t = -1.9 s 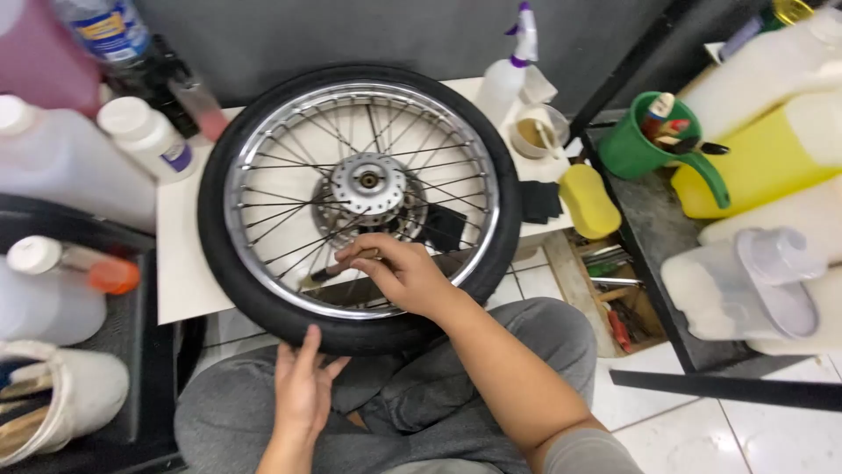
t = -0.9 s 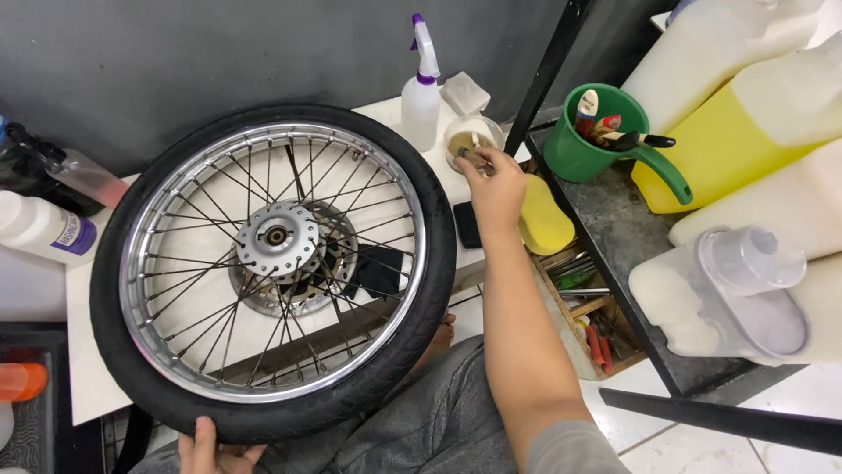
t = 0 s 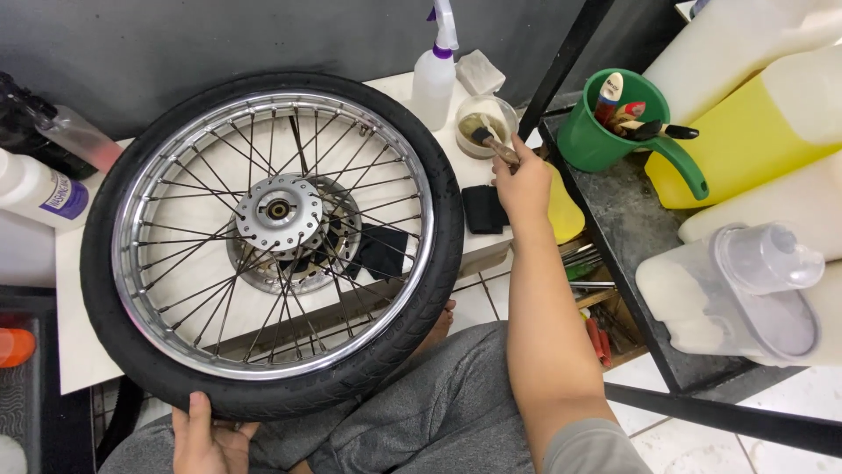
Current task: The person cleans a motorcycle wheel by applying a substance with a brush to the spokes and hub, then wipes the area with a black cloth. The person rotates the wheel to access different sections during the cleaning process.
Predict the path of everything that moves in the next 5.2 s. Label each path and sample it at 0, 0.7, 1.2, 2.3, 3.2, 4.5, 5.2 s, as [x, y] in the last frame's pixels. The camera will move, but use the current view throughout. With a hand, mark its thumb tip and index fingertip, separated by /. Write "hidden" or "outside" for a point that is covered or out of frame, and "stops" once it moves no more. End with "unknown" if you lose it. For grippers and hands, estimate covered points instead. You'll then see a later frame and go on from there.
spoked motorcycle wheel: [272, 241] [274, 239] [274, 239] [283, 241] [269, 246] [283, 242] [291, 234]
white toothbrush: [488, 126] [488, 126] [501, 147] [428, 161] [308, 281] [336, 299] [320, 301]
left hand: [191, 390]/[175, 380] [190, 391]/[176, 378] [190, 390]/[177, 379] [204, 373]/[133, 387] [199, 372]/[126, 389] [200, 369]/[139, 388] [192, 373]/[218, 359]
right hand: [500, 160]/[513, 135] [509, 160]/[497, 151] [503, 169]/[502, 160] [480, 196]/[459, 170] [353, 289]/[335, 283] [373, 285]/[354, 284] [366, 290]/[347, 286]

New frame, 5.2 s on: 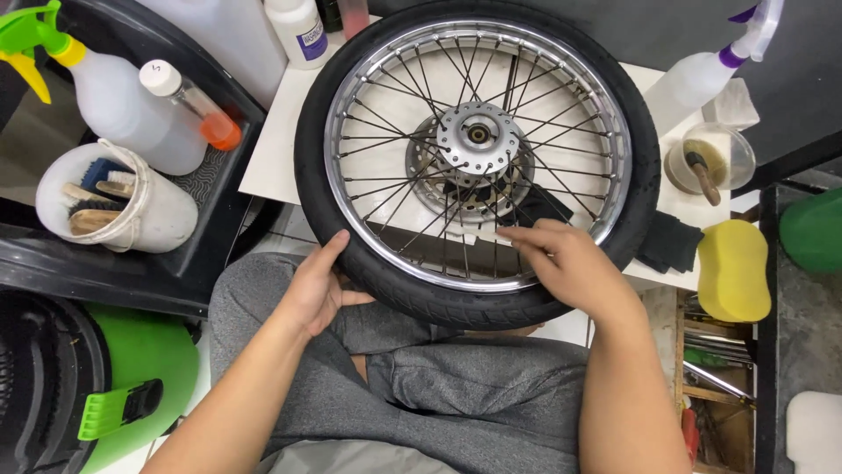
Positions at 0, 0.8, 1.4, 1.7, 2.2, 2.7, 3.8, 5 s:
white toothbrush: [476, 232] [478, 256] [490, 265] [457, 249] [470, 245] [483, 196] [506, 225] [469, 219]
black cloth: [542, 209] [549, 203] [555, 195] [556, 188] [557, 179] [560, 163] [555, 145] [542, 120]
left hand: [346, 229]/[357, 231] [368, 250]/[370, 249] [337, 230]/[343, 227] [356, 247]/[357, 240] [369, 256]/[364, 251] [403, 283]/[391, 271] [392, 272]/[387, 265] [384, 269]/[377, 263]
right hand: [522, 245]/[504, 233] [529, 262]/[505, 253] [538, 266]/[517, 260] [507, 257]/[484, 252] [516, 244]/[494, 239] [529, 210]/[511, 204] [556, 243]/[529, 232] [513, 246]/[490, 230]

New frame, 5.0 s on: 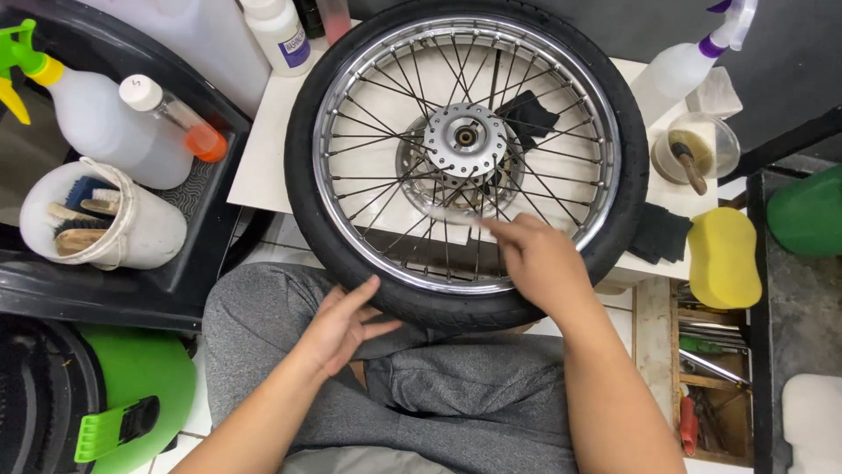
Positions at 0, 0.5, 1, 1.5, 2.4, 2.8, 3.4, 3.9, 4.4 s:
white toothbrush: [459, 219] [450, 235] [465, 192] [460, 208] [473, 259] [456, 235] [490, 182] [461, 197] [416, 249]
black cloth: [528, 117] [527, 118] [525, 118] [527, 120] [529, 118] [524, 115] [504, 98] [491, 95] [491, 93]
left hand: [376, 273]/[370, 267] [344, 250]/[345, 248] [341, 250]/[346, 249] [341, 250]/[346, 250] [320, 231]/[335, 234] [329, 243]/[345, 243] [372, 286]/[381, 275] [329, 243]/[325, 251] [338, 255]/[344, 254]
right hand: [504, 243]/[481, 229] [503, 255]/[477, 241] [509, 218]/[489, 205] [507, 217]/[489, 214] [521, 261]/[498, 255] [505, 252]/[481, 240] [525, 220]/[511, 192] [499, 231]/[484, 214] [461, 267]/[437, 255]

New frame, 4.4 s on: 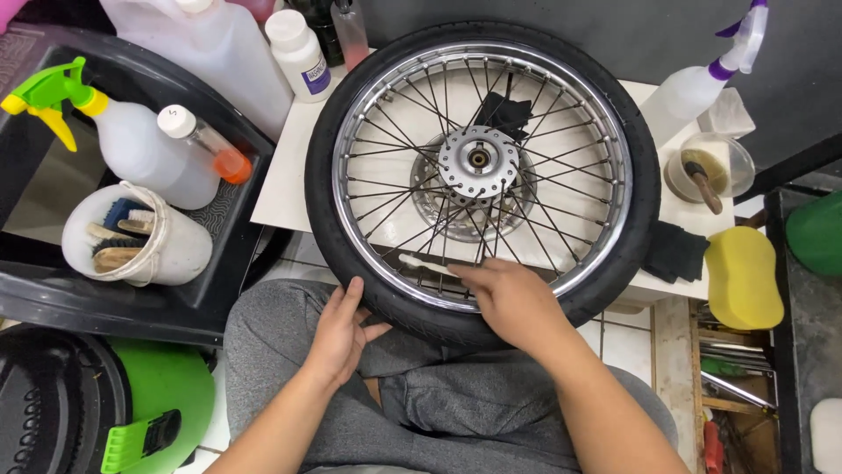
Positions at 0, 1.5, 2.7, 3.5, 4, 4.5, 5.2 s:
white toothbrush: [432, 266] [475, 225] [500, 231] [481, 207] [462, 239] [452, 243] [476, 207]
black cloth: [504, 116] [506, 115] [479, 109] [459, 110] [449, 111] stops
left hand: [357, 272]/[361, 271] [332, 246]/[352, 257] [389, 305]/[400, 302] [383, 286]/[383, 275] [372, 278]/[371, 270] [376, 274]/[348, 265] [402, 291]/[328, 270]
right hand: [476, 284]/[452, 273] [511, 253]/[496, 238] [551, 255]/[520, 239] [517, 238]/[503, 224] [500, 272]/[480, 262] [496, 270]/[473, 256] [512, 231]/[499, 220]

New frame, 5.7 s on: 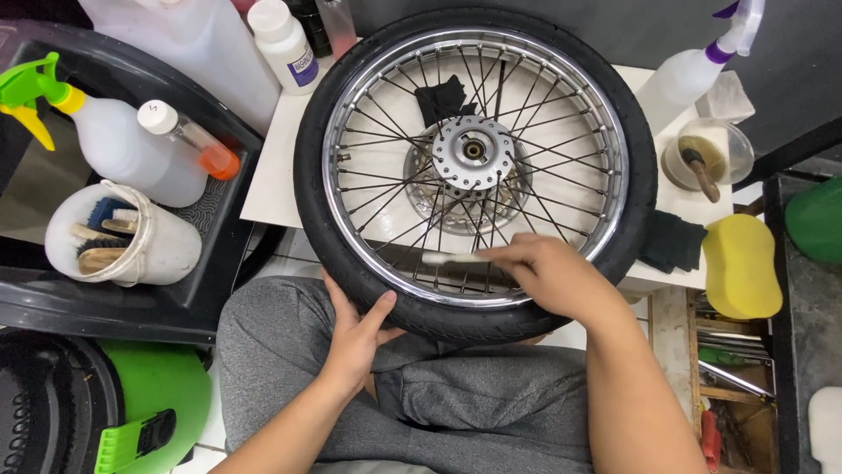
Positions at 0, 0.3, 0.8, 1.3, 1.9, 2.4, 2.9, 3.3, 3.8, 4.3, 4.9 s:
white toothbrush: [455, 258] [460, 272] [474, 219] [469, 230] [477, 240] [467, 192] [454, 205] [447, 221] [430, 252] [459, 236] [465, 261]
black cloth: [441, 101] [441, 101] [441, 101] [426, 106] [418, 111] [405, 119] [401, 122] [402, 123] [395, 131] [392, 137] [391, 137]
left hand: [394, 285]/[321, 264] [375, 278]/[322, 266] [332, 247]/[348, 252] [355, 273]/[364, 269] [346, 251]/[349, 251] [374, 275]/[370, 269] [386, 287]/[378, 271] [347, 249]/[353, 250] [367, 270]/[369, 271] [361, 261]/[354, 256] [324, 226]/[335, 229]
right hand: [508, 262]/[485, 257] [511, 268]/[484, 263] [523, 239]/[498, 224] [523, 255]/[499, 242] [527, 256]/[502, 244] [505, 222]/[487, 204] [495, 229]/[476, 219] [485, 250]/[465, 236] [479, 268]/[454, 259] [509, 257]/[483, 242] [516, 268]/[493, 263]

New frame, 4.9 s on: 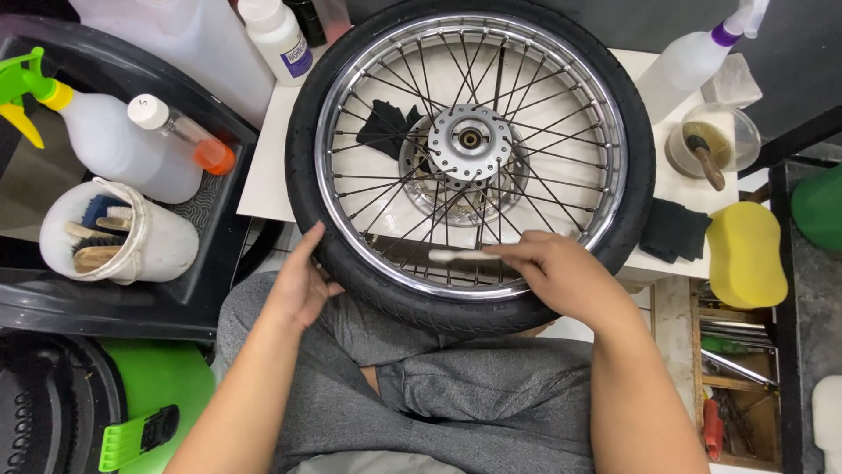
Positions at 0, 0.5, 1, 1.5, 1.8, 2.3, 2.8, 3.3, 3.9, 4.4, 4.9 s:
white toothbrush: [463, 254] [485, 260] [491, 247] [496, 207] [463, 211] [437, 243] [462, 192] [457, 223] [464, 268] [487, 235] [470, 265]
black cloth: [385, 129] [382, 136] [376, 155] [373, 158] [375, 173] [374, 179] [376, 179] [377, 179] [375, 179] [378, 189] [385, 205]
left hand: [320, 221]/[332, 223] [341, 244]/[347, 248] [379, 277]/[377, 272] [326, 236]/[341, 237] [348, 257]/[365, 254] [362, 266]/[337, 253] [381, 283]/[347, 262] [378, 290]/[363, 264] [317, 222]/[327, 221] [329, 241]/[338, 236] [357, 268]/[362, 263]
right hand: [515, 261]/[491, 256] [532, 259]/[511, 253] [543, 250]/[522, 242] [547, 228]/[527, 216] [505, 237]/[489, 227] [481, 265]/[457, 256] [503, 225]/[485, 209] [505, 237]/[477, 225] [508, 274]/[483, 270] [534, 246]/[513, 236] [516, 264]/[494, 257]

